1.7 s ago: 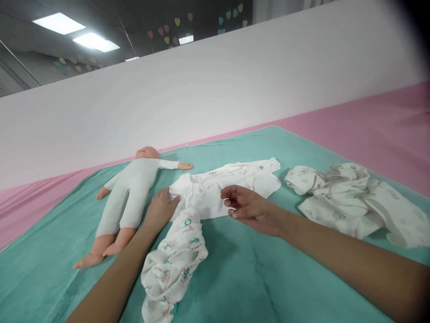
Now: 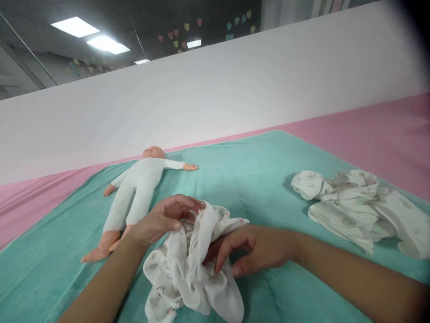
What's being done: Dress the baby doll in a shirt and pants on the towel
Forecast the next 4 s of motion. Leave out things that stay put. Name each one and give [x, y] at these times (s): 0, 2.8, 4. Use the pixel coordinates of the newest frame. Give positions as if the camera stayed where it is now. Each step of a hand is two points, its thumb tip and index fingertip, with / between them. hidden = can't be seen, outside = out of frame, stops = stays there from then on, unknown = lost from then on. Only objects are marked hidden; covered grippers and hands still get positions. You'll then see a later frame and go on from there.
right hand: [239, 276]/[219, 273] [238, 217]/[232, 196] [270, 185]/[269, 181]

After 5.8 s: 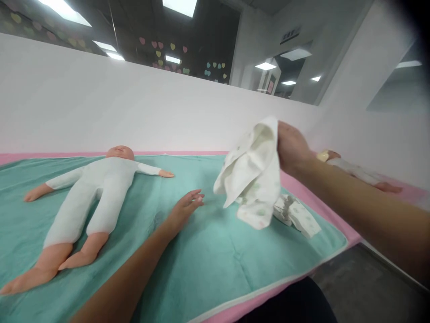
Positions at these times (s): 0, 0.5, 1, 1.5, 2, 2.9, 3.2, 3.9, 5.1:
cream baby shirt with pale green print: [252, 172] [209, 202] [203, 206] [200, 209] [195, 189] [199, 199] [195, 190] [201, 198] [216, 233]
left hand: [201, 198]/[203, 192] [187, 189]/[193, 188] [167, 180]/[176, 180] [171, 184]/[176, 182] [149, 177]/[154, 175] [168, 189]/[165, 181] [137, 177]/[133, 175] [160, 195]/[169, 183] [203, 206]/[213, 199]
right hand: [261, 128]/[260, 137] [221, 173]/[218, 175] [221, 185]/[216, 189] [211, 204]/[207, 201] [240, 182]/[232, 177] [223, 191]/[223, 189] [235, 177]/[232, 177] [229, 190]/[232, 190] [216, 212]/[211, 215]

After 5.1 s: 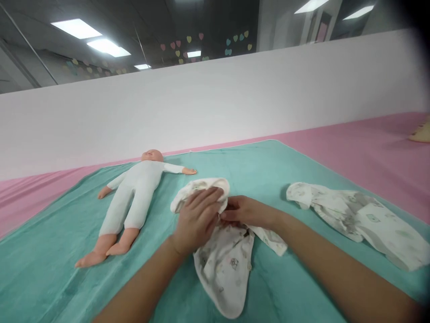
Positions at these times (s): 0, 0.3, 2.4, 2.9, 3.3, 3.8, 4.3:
cream baby shirt with pale green print: [224, 249] [225, 248] [216, 230] [211, 194] [227, 200] [222, 203] [224, 203]
left hand: [213, 211]/[223, 203] [218, 214]/[230, 196] unknown
right hand: [224, 221]/[221, 222] [224, 201]/[222, 202] [224, 239]/[213, 211] [268, 172]/[268, 174] [309, 152]/[316, 147] [264, 172]/[262, 175] [265, 173]/[259, 171]

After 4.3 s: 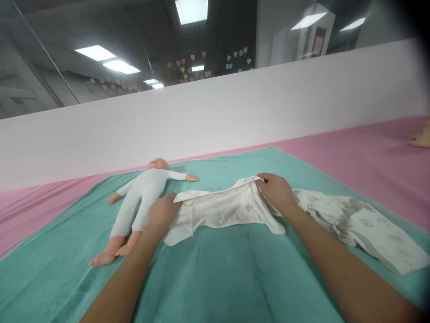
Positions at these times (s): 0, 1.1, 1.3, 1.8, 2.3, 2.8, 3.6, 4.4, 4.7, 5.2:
cream baby shirt with pale green print: [223, 207] [219, 203] [220, 199] [220, 199] [219, 212] [222, 212] [222, 207] [224, 212] stops
left hand: [180, 199]/[178, 204] [200, 208]/[203, 201] [212, 223]/[216, 209] [211, 218]/[207, 223] [204, 208]/[204, 212] [210, 214]/[214, 213] [242, 234]/[241, 237] [244, 253]/[237, 257] [245, 250]/[235, 255] [243, 243]/[233, 252]
right hand: [261, 180]/[256, 178] [244, 192]/[234, 189] [230, 206]/[221, 199] [229, 217]/[229, 221] [228, 208]/[226, 212] [237, 200]/[237, 197] [254, 186]/[257, 187] [261, 192]/[262, 190] [264, 187]/[260, 188] [278, 184]/[275, 180]

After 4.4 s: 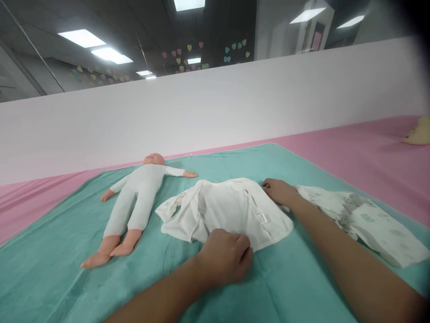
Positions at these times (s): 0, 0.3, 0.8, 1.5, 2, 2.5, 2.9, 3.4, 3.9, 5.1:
left hand: [248, 251]/[241, 255] [250, 248]/[239, 253] [247, 241]/[237, 250] stops
right hand: [263, 188]/[263, 186] [266, 183]/[262, 184] [279, 180]/[276, 176] [237, 191]/[234, 191] [234, 195]/[234, 191] [236, 189]/[235, 186] [232, 188]/[230, 185] [273, 175]/[281, 176] [285, 170]/[281, 167] [291, 171]/[288, 171]

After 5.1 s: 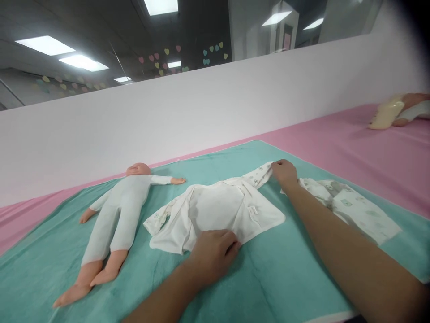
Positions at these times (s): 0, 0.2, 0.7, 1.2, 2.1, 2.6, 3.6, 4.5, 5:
left hand: [237, 244]/[231, 253] [237, 244]/[231, 253] [237, 244]/[231, 254] [237, 244]/[231, 253] [208, 219]/[205, 226] [168, 211]/[164, 210] [179, 209]/[181, 202] [177, 205]/[176, 204] [180, 229]/[180, 231]
right hand: [275, 166]/[273, 166] [273, 167]/[275, 165] [268, 168]/[267, 167] [249, 176]/[249, 170] [247, 171]/[245, 166] [216, 206]/[217, 192] [218, 205]/[218, 193] [196, 245]/[187, 230] [194, 247]/[186, 232]

